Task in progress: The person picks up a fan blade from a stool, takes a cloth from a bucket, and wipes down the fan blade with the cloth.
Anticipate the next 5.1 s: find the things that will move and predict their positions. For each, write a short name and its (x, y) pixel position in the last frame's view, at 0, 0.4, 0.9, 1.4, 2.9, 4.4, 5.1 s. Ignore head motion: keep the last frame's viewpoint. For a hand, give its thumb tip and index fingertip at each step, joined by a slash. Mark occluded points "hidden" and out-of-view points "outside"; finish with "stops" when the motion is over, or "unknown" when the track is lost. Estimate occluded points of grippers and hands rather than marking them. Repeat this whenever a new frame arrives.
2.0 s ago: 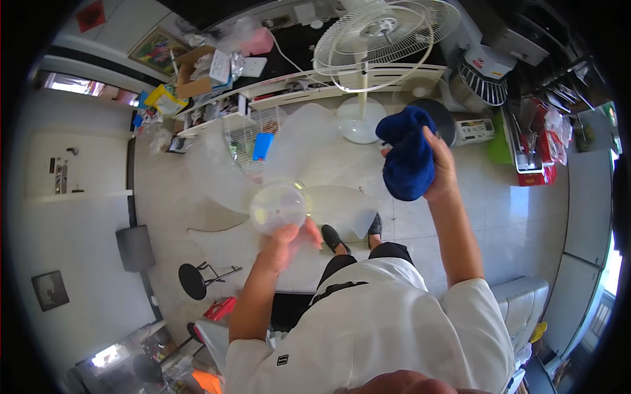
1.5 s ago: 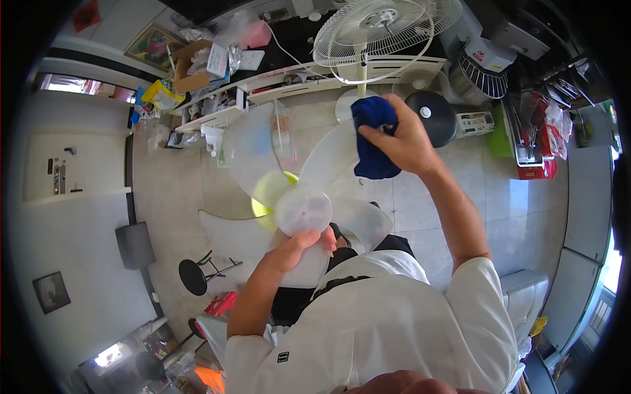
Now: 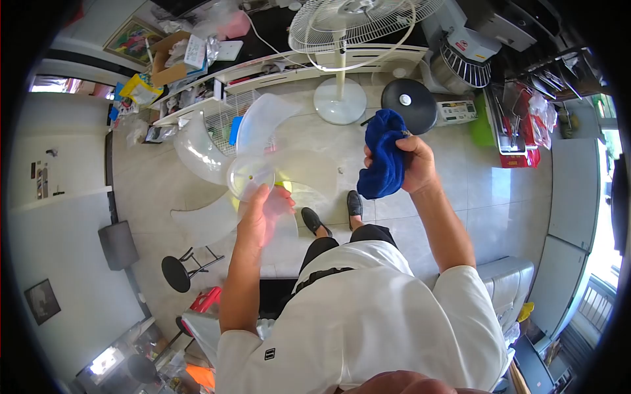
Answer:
translucent plastic fan blade: (250, 177) (259, 187) (208, 214) (197, 256) (237, 224) (233, 165) (220, 203)
dark blue cloth: (384, 155) (377, 163) (362, 167) (319, 182) (182, 196) (287, 185) (262, 215)
left hand: (265, 187)/(278, 182) (269, 196)/(279, 178) (213, 219)/(236, 214) (200, 257)/(213, 241) (245, 235)/(251, 230) (203, 231)/(222, 195) (223, 219)/(227, 195)
right hand: (402, 144)/(374, 130) (402, 173)/(366, 132) (386, 164)/(350, 137) (326, 172)/(309, 158) (205, 201)/(180, 206) (271, 166)/(271, 158) (259, 201)/(248, 190)

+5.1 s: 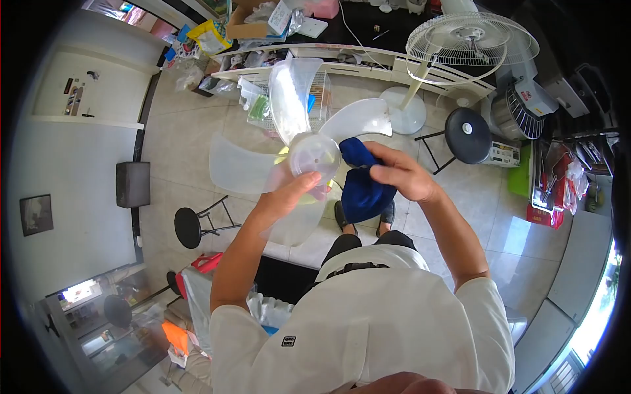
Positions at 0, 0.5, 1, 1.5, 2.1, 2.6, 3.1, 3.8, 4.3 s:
translucent plastic fan blade: (314, 159) (318, 160) (226, 122) (298, 125) (323, 146) (316, 150) (267, 160) (271, 169) (294, 162)
dark blue cloth: (365, 183) (371, 187) (391, 185) (350, 153) (367, 161) (371, 166) (376, 168) (420, 179) (423, 190)
left hand: (318, 175)/(321, 154) (320, 175)/(325, 153) (229, 135)/(240, 122) (290, 130)/(317, 119) (335, 156)/(331, 137) (321, 158)/(327, 143) (275, 161)/(285, 146) (268, 171)/(277, 157) (295, 168)/(303, 155)
right hand: (371, 168)/(354, 155) (354, 169)/(352, 158) (382, 180)/(384, 175) (358, 143)/(346, 127) (365, 142)/(362, 138) (384, 142)/(376, 140) (398, 140)/(394, 139) (419, 178)/(426, 164) (433, 186)/(431, 176)

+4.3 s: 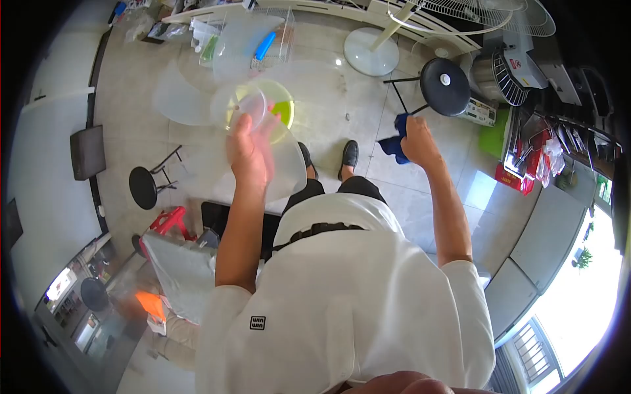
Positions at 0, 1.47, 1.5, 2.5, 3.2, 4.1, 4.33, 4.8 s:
translucent plastic fan blade: (243, 108) (270, 111) (271, 111) (279, 104) (287, 97) (279, 108) (281, 114) (268, 118)
dark blue cloth: (396, 140) (396, 134) (399, 132) (385, 134) (391, 130) (385, 126) (382, 129) (388, 135)
left hand: (242, 116)/(253, 98) (278, 121)/(278, 104) (278, 121)/(279, 104) (280, 116)/(287, 97) (299, 113)/(295, 86) (280, 121)/(282, 98) (290, 129)/(287, 104) (276, 134)/(273, 106)
right hand: (408, 137)/(407, 126) (434, 116)/(409, 112) (437, 116)/(411, 110) (379, 140)/(387, 112) (388, 124)/(394, 105) (380, 130)/(387, 112) (373, 122)/(381, 114) (387, 131)/(385, 115)

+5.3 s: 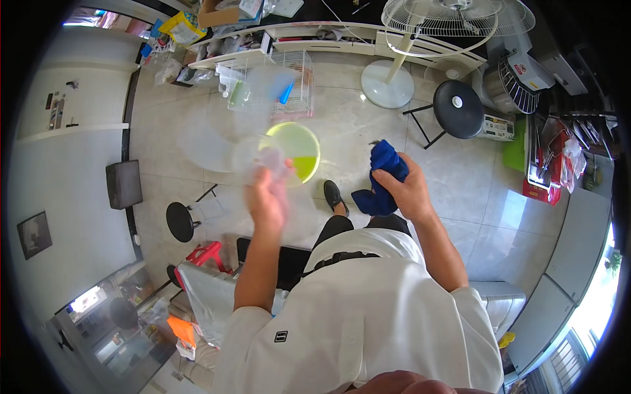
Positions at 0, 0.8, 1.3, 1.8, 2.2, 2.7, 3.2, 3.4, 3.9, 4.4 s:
translucent plastic fan blade: (258, 161) (318, 157) (330, 156) (316, 171) (274, 161) (279, 168) (278, 176) (292, 185) (313, 181) (279, 182)
dark blue cloth: (384, 177) (366, 122) (374, 134) (403, 149) (417, 149) (409, 139) (418, 143) (430, 130) (414, 130) (455, 135)
left hand: (267, 169)/(269, 152) (318, 170)/(331, 160) (324, 164)/(346, 166) (308, 183)/(329, 177) (275, 175)/(288, 159) (283, 185)/(289, 159) (280, 193)/(287, 164) (291, 203)/(299, 175) (309, 204)/(316, 181) (281, 201)/(291, 176)
right hand: (375, 172)/(378, 165) (374, 145)/(357, 126) (384, 141)/(379, 130) (415, 152)/(413, 145) (416, 139)/(415, 129) (444, 122)/(414, 112) (464, 133)/(437, 110) (474, 132)/(439, 108) (403, 124)/(408, 113) (464, 111)/(461, 108)

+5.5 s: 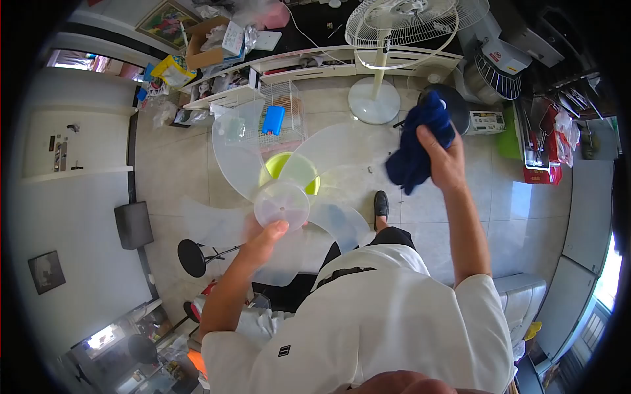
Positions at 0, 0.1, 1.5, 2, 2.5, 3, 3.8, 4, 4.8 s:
translucent plastic fan blade: (281, 207) (289, 206) (255, 185) (274, 184) (274, 186) (277, 194) (289, 196) (287, 198) (302, 194)
dark blue cloth: (418, 145) (399, 146) (399, 157) (396, 165) (407, 166) (380, 150) (407, 159) (407, 169) (393, 163)
left hand: (284, 222)/(290, 200) (292, 221)/(300, 201) (257, 196)/(265, 177) (278, 195)/(283, 179) (277, 196)/(280, 181) (282, 203)/(283, 192) (293, 206)/(293, 194) (292, 205)/(292, 193) (305, 204)/(304, 190)
right hand: (420, 128)/(417, 116) (406, 133)/(402, 120) (435, 134)/(402, 126) (430, 152)/(402, 147) (407, 170)/(414, 172) (405, 166)/(412, 164) (421, 169)/(422, 166) (418, 165)/(419, 164) (418, 164)/(402, 154)

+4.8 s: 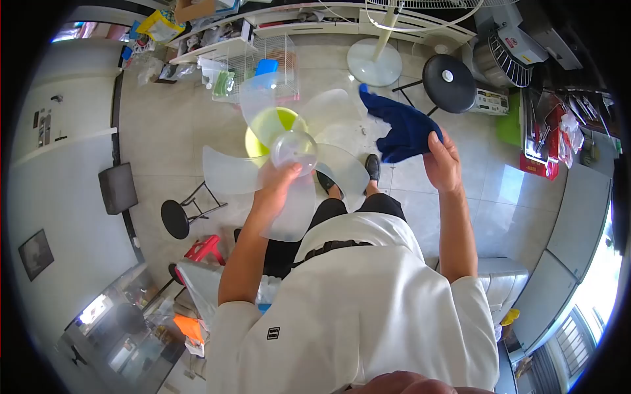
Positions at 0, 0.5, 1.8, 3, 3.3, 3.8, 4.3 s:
translucent plastic fan blade: (294, 154) (326, 163) (341, 126) (300, 130) (313, 119) (277, 83) (196, 73)
dark blue cloth: (402, 128) (364, 136) (396, 103) (427, 118) (366, 137) (338, 143) (335, 168)
left hand: (297, 166)/(297, 149) (323, 182)/(328, 151) (342, 138)/(348, 118) (307, 143)/(309, 119) (319, 130)/(318, 110) (286, 91)/(282, 75) (209, 71)/(210, 60)
right hand: (431, 134)/(414, 120) (352, 140)/(363, 118) (392, 91)/(384, 91) (451, 99)/(445, 94) (374, 155)/(368, 134) (339, 147)/(338, 116) (333, 159)/(333, 140)

